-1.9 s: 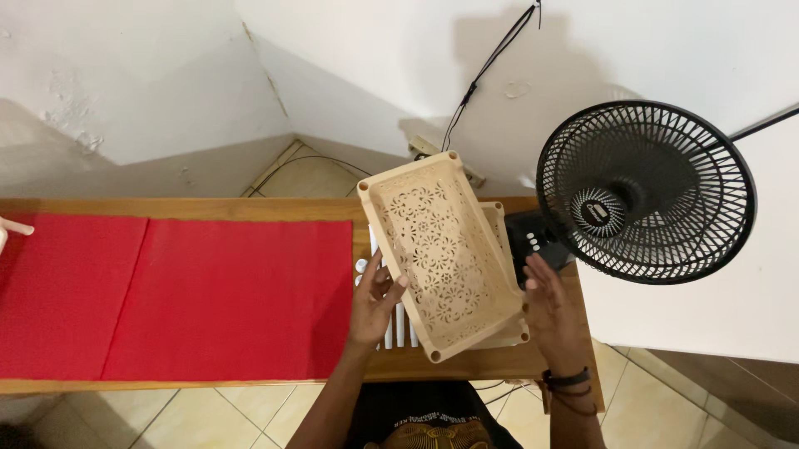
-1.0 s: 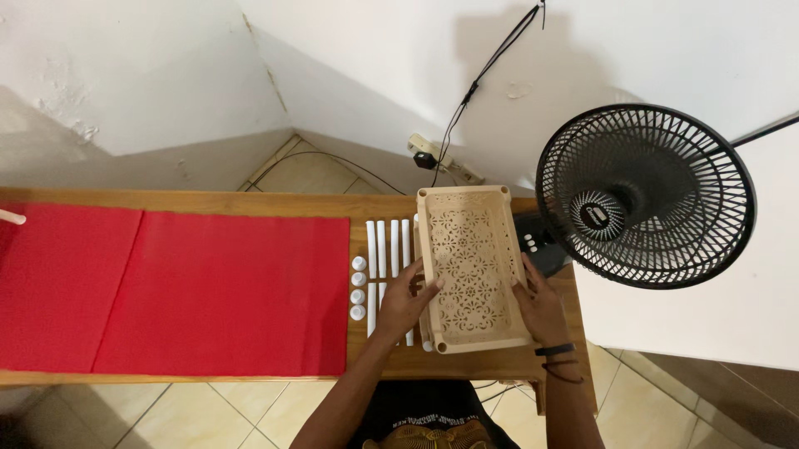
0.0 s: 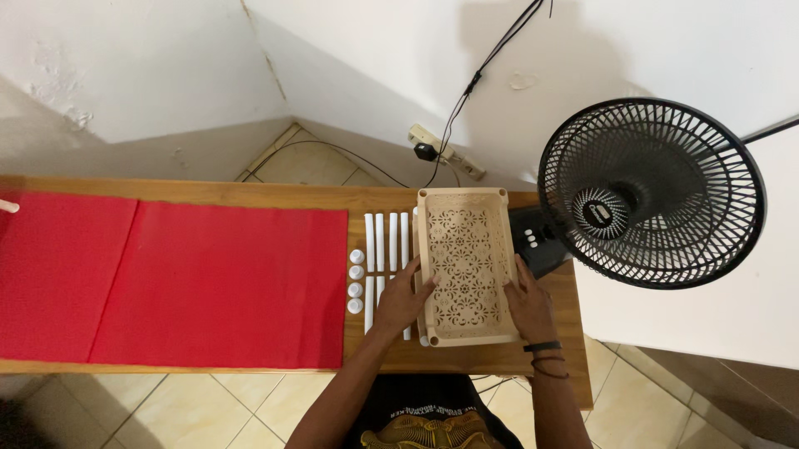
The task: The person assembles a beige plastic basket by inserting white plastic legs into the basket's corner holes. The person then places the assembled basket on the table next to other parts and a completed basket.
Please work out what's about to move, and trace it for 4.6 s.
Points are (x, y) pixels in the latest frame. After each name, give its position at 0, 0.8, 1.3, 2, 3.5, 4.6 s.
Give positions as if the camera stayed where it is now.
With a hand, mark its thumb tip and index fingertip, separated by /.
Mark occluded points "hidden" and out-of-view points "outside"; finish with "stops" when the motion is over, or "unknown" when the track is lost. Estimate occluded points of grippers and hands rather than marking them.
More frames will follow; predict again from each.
beige floral-patterned plastic basket: (467, 267) (463, 269) (461, 269) (468, 280) (497, 266) (497, 266)
left hand: (440, 278)/(421, 255) (435, 280)/(415, 252) (430, 288)/(415, 255) (453, 289)/(430, 256) (376, 262)/(362, 235) (268, 268)/(268, 239)
right hand: (504, 281)/(517, 253) (502, 282)/(514, 258) (502, 282)/(512, 256) (501, 284)/(523, 251) (404, 257)/(422, 223) (295, 271)/(319, 237)

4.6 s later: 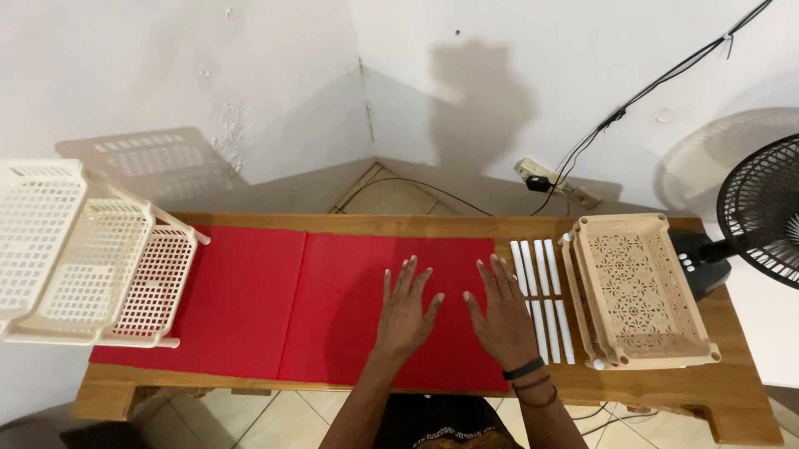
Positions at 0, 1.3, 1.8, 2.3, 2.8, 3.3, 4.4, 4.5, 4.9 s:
cream tiered basket rack: (69, 259) (69, 259) (69, 259) (69, 259) (69, 259) (69, 259) (112, 266) (116, 264) (121, 265)
left hand: (444, 295)/(427, 269) (328, 285)/(317, 255) (294, 291)/(286, 260) (297, 287)/(287, 258) (257, 295)/(246, 261) (148, 298)/(152, 257) (54, 264)/(47, 230) (47, 262)/(51, 231) (36, 264)/(51, 236)
right hand: (467, 296)/(483, 263) (355, 291)/(377, 258) (323, 299)/(348, 265) (308, 301)/(334, 264) (268, 301)/(294, 263) (179, 304)/(202, 264) (112, 276)/(137, 231) (115, 274)/(137, 232) (136, 274)/(145, 232)

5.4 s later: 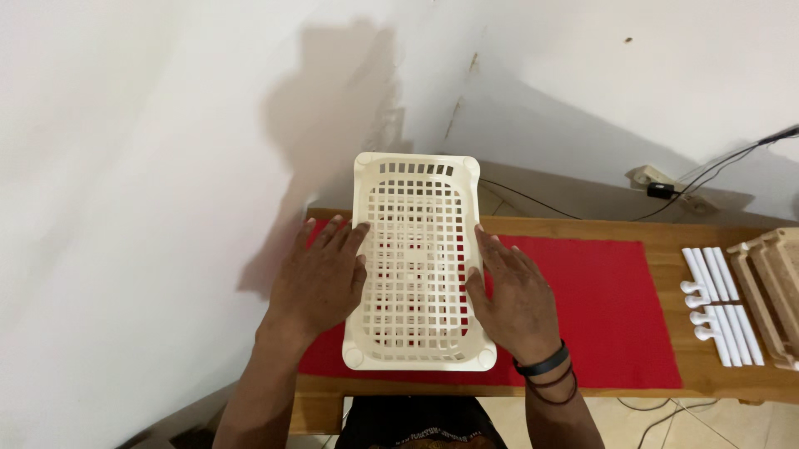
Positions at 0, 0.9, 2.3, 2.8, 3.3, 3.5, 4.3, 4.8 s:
cream tiered basket rack: (417, 262) (460, 263) (474, 270) (473, 269) (473, 271) (473, 271) (479, 271) (496, 275)
left hand: (360, 259)/(360, 224) (403, 260)/(401, 227) (416, 265)/(414, 231) (416, 266)/(412, 232) (417, 268)/(411, 232) (417, 268)/(413, 232) (425, 269)/(419, 233) (443, 274)/(435, 233)
right hand: (473, 270)/(483, 227) (514, 275)/(524, 231) (526, 281)/(536, 237) (527, 282)/(534, 237) (525, 281)/(534, 239) (525, 283)/(533, 239) (531, 282)/(541, 239) (548, 286)/(558, 240)

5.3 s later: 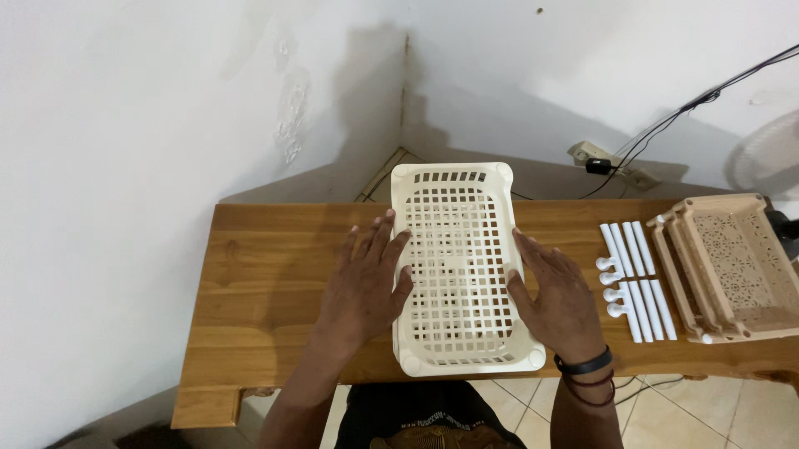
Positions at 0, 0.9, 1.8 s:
cream tiered basket rack: (459, 268) (522, 262) (516, 254)
left hand: (407, 268)/(401, 231) (499, 321)/(468, 267) (514, 370)/(512, 352)
right hand: (509, 275)/(518, 231) (581, 242)/(598, 203) (580, 187)/(558, 151)

